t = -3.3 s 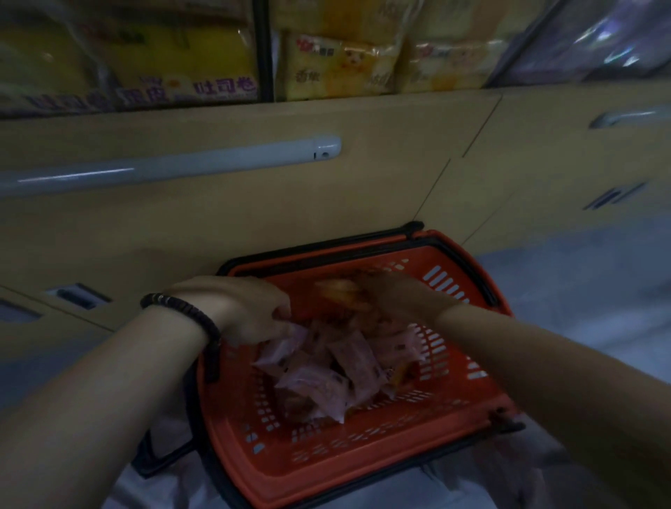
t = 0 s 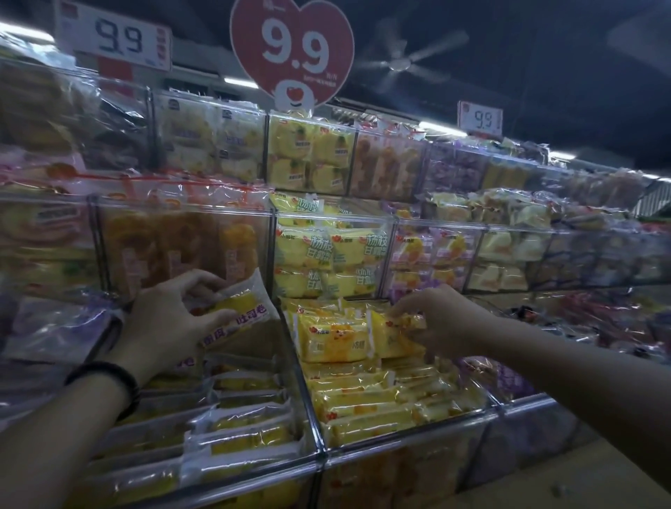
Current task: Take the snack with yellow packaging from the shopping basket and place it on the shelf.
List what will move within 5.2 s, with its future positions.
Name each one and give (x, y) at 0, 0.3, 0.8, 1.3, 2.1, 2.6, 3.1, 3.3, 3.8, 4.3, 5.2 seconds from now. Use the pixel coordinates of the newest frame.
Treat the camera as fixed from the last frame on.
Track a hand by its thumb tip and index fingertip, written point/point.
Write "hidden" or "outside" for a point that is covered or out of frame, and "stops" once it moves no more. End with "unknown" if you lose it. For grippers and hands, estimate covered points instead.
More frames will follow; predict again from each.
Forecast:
yellow toast roll packet: (237, 312) (228, 313) (226, 330) (222, 345) (244, 353) stops
left hand: (238, 316)/(229, 294) (229, 315)/(224, 294) (229, 331)/(228, 312) (223, 344)/(226, 327) (242, 312)/(266, 306) outside outside outside outside outside outside
right hand: (405, 332)/(385, 311) (343, 272)/(335, 262) (245, 320)/(245, 307) (243, 322)/(239, 321) (336, 373)/(347, 382) outside outside outside outside outside outside

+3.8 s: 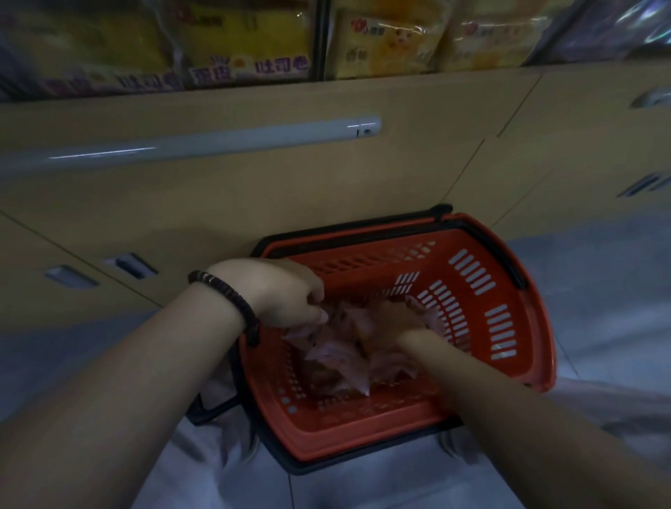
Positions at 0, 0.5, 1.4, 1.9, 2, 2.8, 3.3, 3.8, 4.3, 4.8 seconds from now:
yellow toast roll packet: hidden hidden (388, 295) (407, 261) (395, 243) (353, 205) (344, 52) hidden outside outside
yellow toast roll packet: hidden hidden hidden (455, 255) (461, 245) (489, 229) (537, 136) hidden outside outside
left hand: (332, 312)/(325, 296) (333, 311)/(319, 297) (373, 305)/(354, 252) (395, 254)/(391, 236) (384, 237)/(383, 233) (354, 184)/(352, 182) outside unknown
right hand: (354, 331)/(356, 312) (338, 332)/(343, 310) (386, 290)/(372, 252) (426, 244)/(420, 226) (450, 200)/(419, 214) (486, 247)/(468, 210) (550, 175)/(508, 88) unknown

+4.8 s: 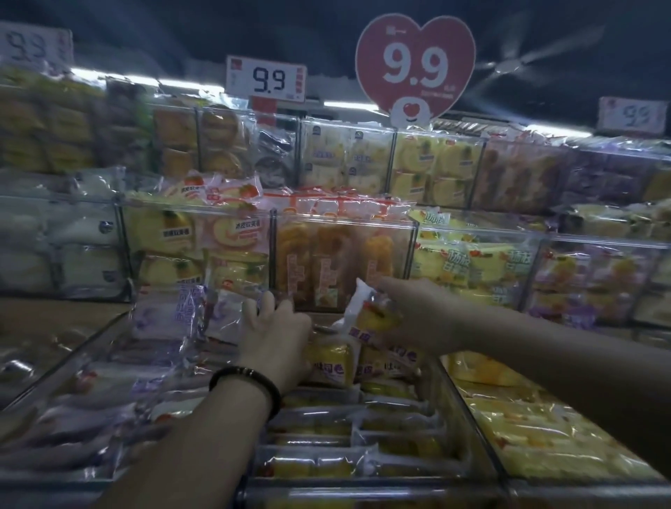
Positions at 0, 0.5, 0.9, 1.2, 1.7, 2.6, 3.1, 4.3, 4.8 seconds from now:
yellow toast roll packet: (382, 320) (378, 360) (376, 369) (373, 369) (371, 368) (390, 370) stops
left hand: (311, 360)/(304, 338) (310, 350)/(342, 329) (335, 370)/(344, 333) (336, 362)/(345, 327) (338, 369)/(343, 331) (381, 386)/(383, 359) outside outside outside
right hand: (377, 340)/(371, 302) (384, 351)/(360, 319) (387, 369)/(372, 340) (365, 364)/(365, 342) (372, 342)/(370, 334) (460, 423)/(438, 402) outside outside outside

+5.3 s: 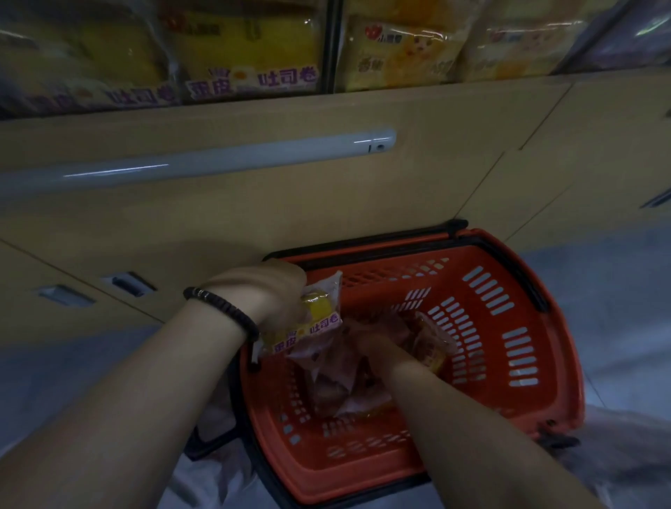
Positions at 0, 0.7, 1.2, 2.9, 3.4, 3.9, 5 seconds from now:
yellow toast roll packet: (306, 318) (292, 325) (341, 316) (124, 135) outside outside outside
yellow toast roll packet: hidden hidden (384, 286) (599, 159) outside hidden outside
left hand: (308, 315)/(286, 309) (311, 311)/(291, 303) (381, 230)/(378, 280) unknown
right hand: (343, 342)/(343, 339) (366, 309)/(370, 314) (401, 290)/(393, 270) unknown

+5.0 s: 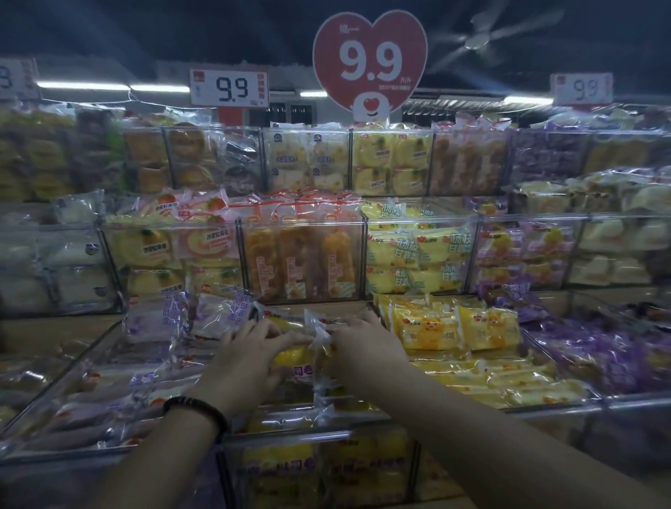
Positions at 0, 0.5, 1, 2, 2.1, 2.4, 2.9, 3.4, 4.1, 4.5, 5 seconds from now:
yellow toast roll packet: (333, 352) (352, 361) stops
left hand: (295, 362)/(312, 326) (330, 377)/(334, 346) outside outside outside outside outside outside outside outside outside
right hand: (331, 368)/(332, 337) (378, 386)/(370, 351) outside outside outside outside outside outside outside outside outside

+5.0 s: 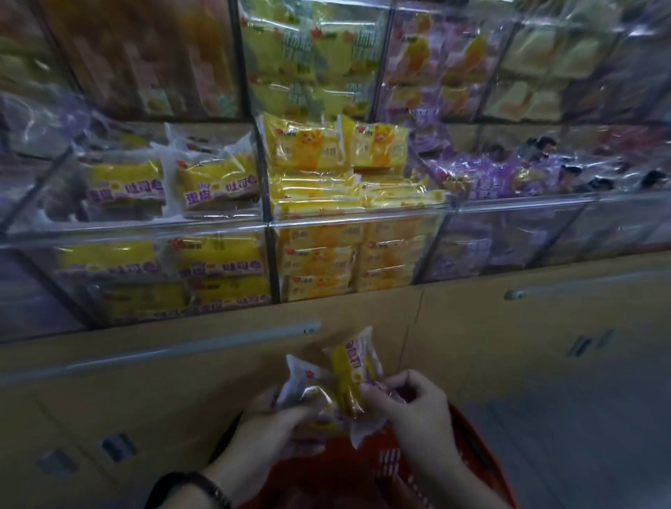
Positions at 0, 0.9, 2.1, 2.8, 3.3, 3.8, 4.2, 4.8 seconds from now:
yellow toast roll packet: (311, 399) (263, 378) (117, 165) (102, 161) (124, 164) (87, 162) (84, 195) hidden
yellow toast roll packet: (359, 382) (300, 418) (181, 150) (197, 177) (200, 175) (213, 178) (213, 178) hidden
left hand: (325, 406)/(316, 391) (282, 445)/(274, 368) (136, 188)/(147, 129) (157, 185)/(154, 111) (157, 139)/(174, 109) (151, 170)/(166, 109) (306, 448)/(316, 442) (285, 476)/(289, 475)
right hand: (359, 388)/(383, 401) (321, 431)/(283, 381) (204, 154)/(174, 91) (221, 175)/(193, 153) (222, 163)/(194, 153) (273, 186)/(253, 170) (358, 392)/(365, 408) (381, 484)/(405, 499)

